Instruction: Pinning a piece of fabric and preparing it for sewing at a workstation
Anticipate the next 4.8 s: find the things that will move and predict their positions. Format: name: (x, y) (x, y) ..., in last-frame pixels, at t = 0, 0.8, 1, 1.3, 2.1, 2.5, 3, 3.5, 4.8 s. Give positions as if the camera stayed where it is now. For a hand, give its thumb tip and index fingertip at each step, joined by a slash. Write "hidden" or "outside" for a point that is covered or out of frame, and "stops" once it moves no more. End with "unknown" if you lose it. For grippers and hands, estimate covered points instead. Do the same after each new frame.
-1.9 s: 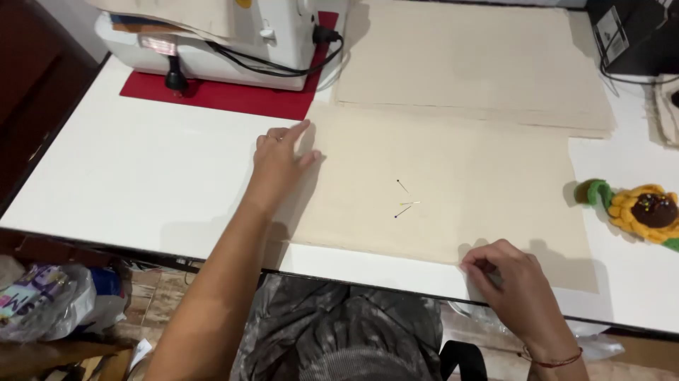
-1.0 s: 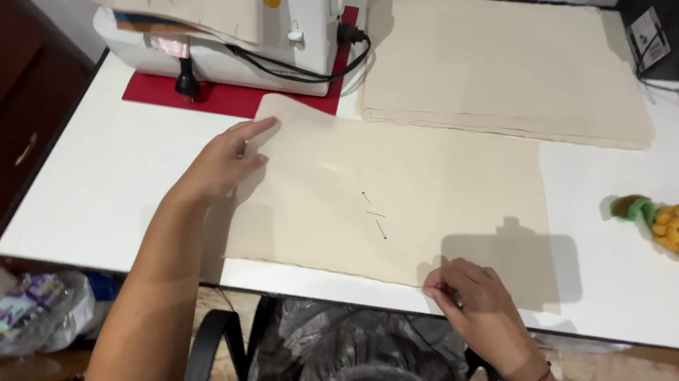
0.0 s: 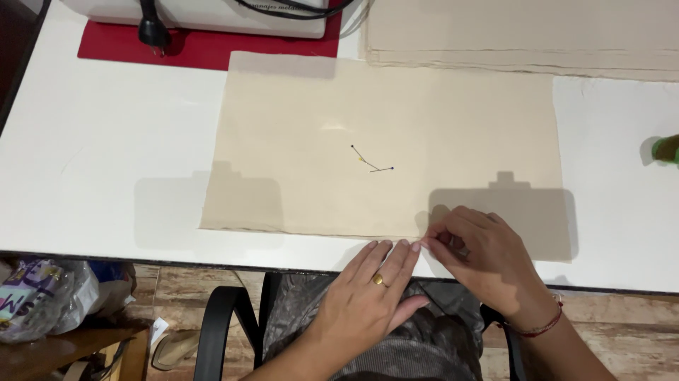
cream fabric piece: (389, 151) (388, 153) (387, 154) (385, 156) (380, 157) (382, 155) (379, 155) (376, 160) (377, 160)
left hand: (430, 300)/(418, 246) (445, 293)/(436, 245) (458, 298)/(440, 245) (464, 294)/(459, 245) (486, 300)/(481, 251) (500, 290)/(504, 250) (513, 289)/(522, 249) (520, 298)/(540, 255) (562, 304)/(566, 253)
right hand: (426, 243)/(433, 239) (458, 249)/(463, 245) (459, 247)/(466, 243) (478, 251)/(482, 247) (494, 249)/(512, 252) (514, 249)/(524, 247) (527, 253)/(549, 254) (543, 257)/(564, 260) (572, 254)/(581, 251)

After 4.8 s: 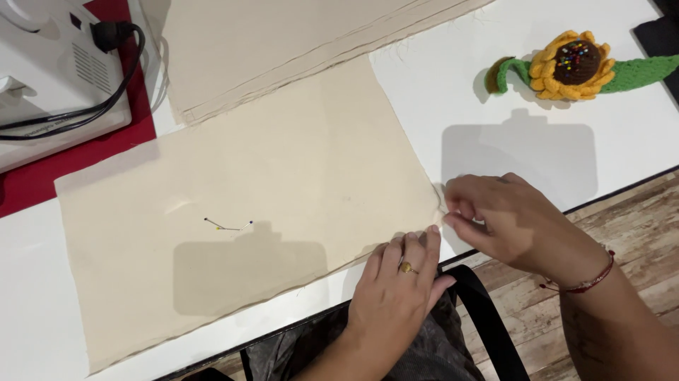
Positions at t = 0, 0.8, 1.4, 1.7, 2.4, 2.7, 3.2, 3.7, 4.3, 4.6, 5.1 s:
cream fabric piece: (242, 210) (243, 210) (249, 200) (249, 200) (249, 200) (244, 207) (247, 208) (250, 207) (253, 206) (251, 208) (256, 203)
left hand: (455, 275)/(432, 229) (449, 273)/(431, 228) (336, 373)/(331, 356) outside outside outside (100, 375)/outside (103, 373)/(94, 377) (99, 367)/(83, 378) outside/(90, 376) outside/(114, 361)
right hand: (449, 220)/(455, 214) (462, 232)/(448, 225) (381, 295)/(369, 284) outside/(177, 374) outside/(124, 377) (148, 371)/(130, 372) (130, 372)/(134, 368) (125, 362)/(142, 358) (139, 354)/(151, 348) (138, 353)/(148, 352) (141, 354)/(156, 348)

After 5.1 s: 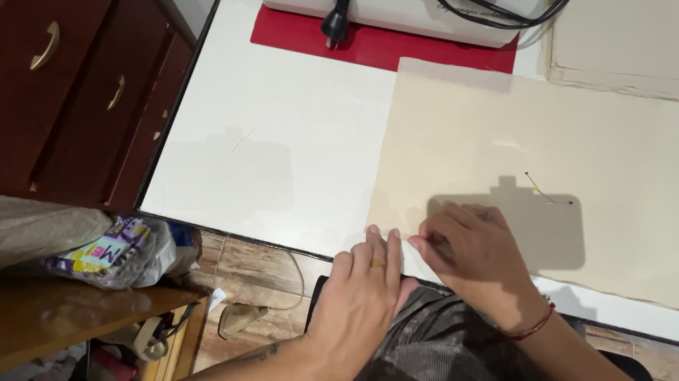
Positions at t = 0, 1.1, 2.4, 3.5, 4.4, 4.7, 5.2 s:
cream fabric piece: (546, 175) (560, 180) stops
black-headed sewing pin: (529, 179) (529, 179) hidden (428, 241) (417, 240) stops
left hand: (417, 277)/(395, 230) (413, 317)/(434, 239) (416, 313)/(432, 238) (415, 290)/(393, 230) (422, 295)/(395, 233) (428, 295)/(403, 239) (425, 290)/(411, 242)
right hand: (415, 239)/(431, 243) (525, 209)/(505, 189) (469, 234)/(468, 224) (448, 245)/(446, 253) (438, 238)/(432, 248) (437, 235)/(432, 245) (442, 238)/(431, 242)

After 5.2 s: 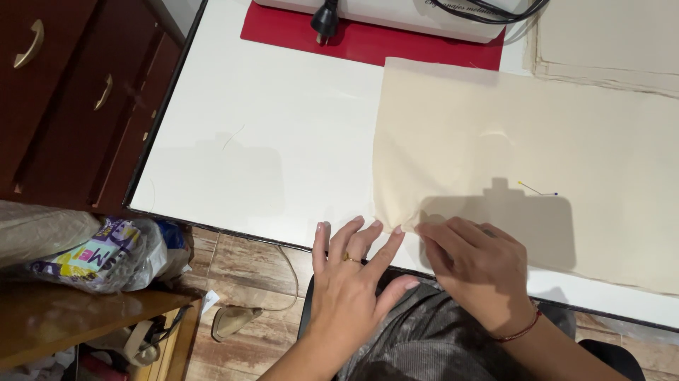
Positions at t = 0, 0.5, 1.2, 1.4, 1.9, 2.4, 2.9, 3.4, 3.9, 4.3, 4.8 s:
cream fabric piece: (542, 174) (542, 176) (543, 176) (545, 176) (545, 173) (555, 172) (554, 169) (553, 170) (559, 170) (559, 169) (565, 173)
black-headed sewing pin: (411, 228) (412, 232) (393, 232) stops
left hand: (416, 279)/(402, 233) (415, 283)/(401, 233) (378, 262)/(365, 232) (374, 259)/(364, 232) (428, 285)/(425, 251) (449, 285)/(443, 244) (457, 282)/(440, 242) (464, 289)/(444, 238) (477, 307)/(457, 241) (480, 299)/(474, 245) (493, 312)/(487, 247)
right hand: (431, 229)/(421, 232) (420, 236)/(420, 227) (426, 256)/(416, 241) (431, 259)/(411, 240) (464, 263)/(464, 245) (450, 254)/(456, 242) (452, 236)/(468, 243) (457, 241)/(476, 244) (483, 246)/(481, 243) (484, 254)/(497, 250) (492, 251)/(504, 251)

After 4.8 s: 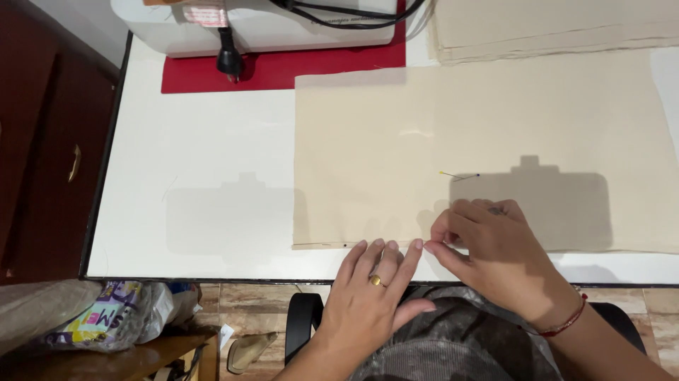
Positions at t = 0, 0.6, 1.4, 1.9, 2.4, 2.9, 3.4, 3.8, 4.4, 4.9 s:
blue-headed sewing pin: (470, 177) (470, 177) (470, 177) (470, 177) (470, 177) (470, 177) (470, 177) (470, 177) (512, 188) (520, 242)
left hand: (437, 306)/(417, 244) (452, 307)/(431, 243) (474, 297)/(458, 242) (486, 298)/(473, 242) (506, 301)/(486, 242) (516, 296)/(506, 243) (531, 302)/(507, 240) (526, 296)/(517, 238) (526, 296)/(514, 241) (524, 294)/(510, 236)
right hand: (429, 245)/(441, 242) (447, 243)/(460, 240) (473, 240)/(485, 244) (494, 241)/(504, 244) (509, 243)/(518, 243) (514, 245)/(529, 242) (527, 239)/(534, 244) (505, 186)/(495, 183) (527, 198)/(524, 199) (537, 252)/(530, 247)

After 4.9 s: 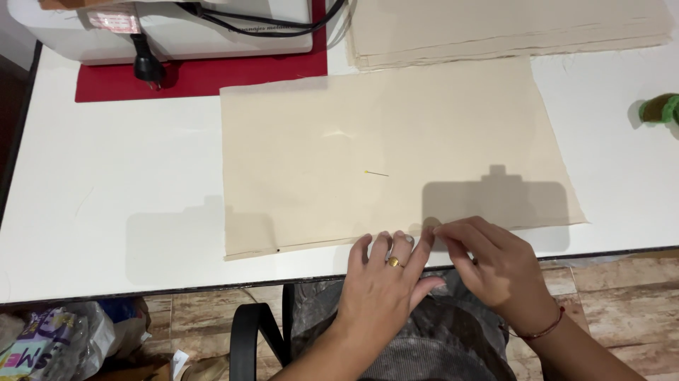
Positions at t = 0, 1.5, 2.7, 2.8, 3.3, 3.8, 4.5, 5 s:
cream fabric piece: (390, 155) (405, 152) (406, 150) (406, 151) (401, 149) (370, 154) stops
blue-headed sewing pin: (432, 232) (429, 227) (422, 231) (415, 231) (415, 231) (415, 231) hidden hidden
left hand: (442, 280)/(425, 227) (430, 279)/(412, 233) (408, 270)/(397, 237) (409, 273)/(397, 239) (312, 232)/(292, 184) (400, 280)/(390, 240) (414, 266)/(403, 242) (417, 269)/(404, 240)
right hand: (447, 239)/(440, 235) (443, 225)/(433, 222) (438, 243)/(433, 234) (437, 251)/(428, 234) (435, 251)/(430, 226) (422, 243)/(431, 231) (417, 229)/(419, 231) (410, 232)/(418, 231)

